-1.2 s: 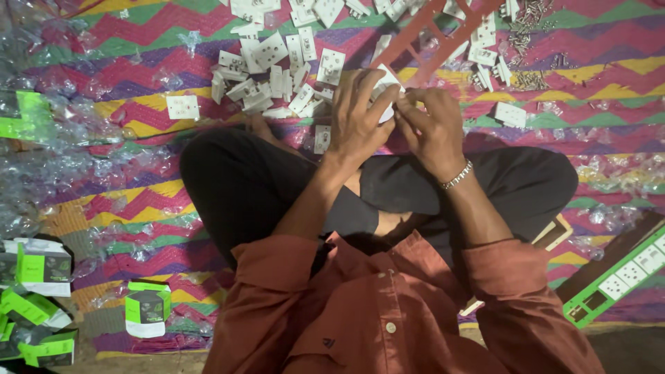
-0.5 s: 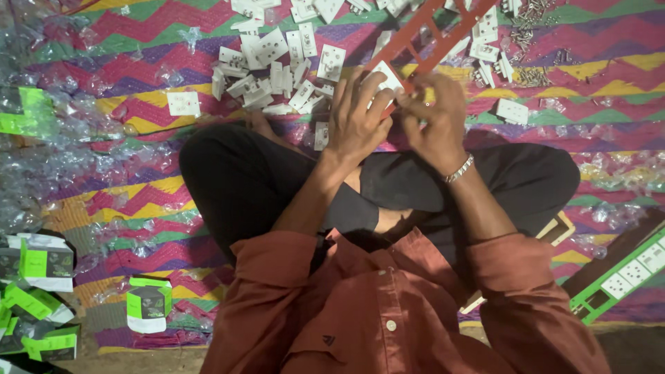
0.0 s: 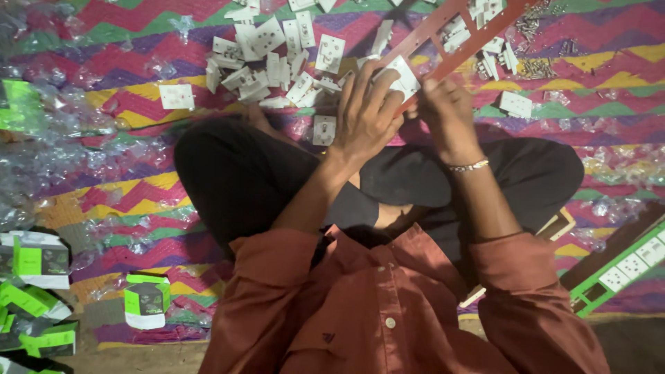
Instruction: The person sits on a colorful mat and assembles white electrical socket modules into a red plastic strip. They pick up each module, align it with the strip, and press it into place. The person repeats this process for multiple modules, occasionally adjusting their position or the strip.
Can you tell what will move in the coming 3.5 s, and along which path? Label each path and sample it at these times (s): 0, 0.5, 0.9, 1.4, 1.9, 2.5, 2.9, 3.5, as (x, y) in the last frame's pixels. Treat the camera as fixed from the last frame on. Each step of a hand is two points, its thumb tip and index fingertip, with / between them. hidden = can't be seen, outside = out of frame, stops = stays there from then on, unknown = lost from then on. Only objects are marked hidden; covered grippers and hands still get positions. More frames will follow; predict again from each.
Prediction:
right hand: (427, 86)/(428, 81) (413, 96)/(420, 96) (413, 99)/(417, 97) (416, 99)/(417, 93) (414, 98)/(413, 91) (416, 96)/(412, 90) (420, 99)/(415, 93) (413, 94)/(411, 85)

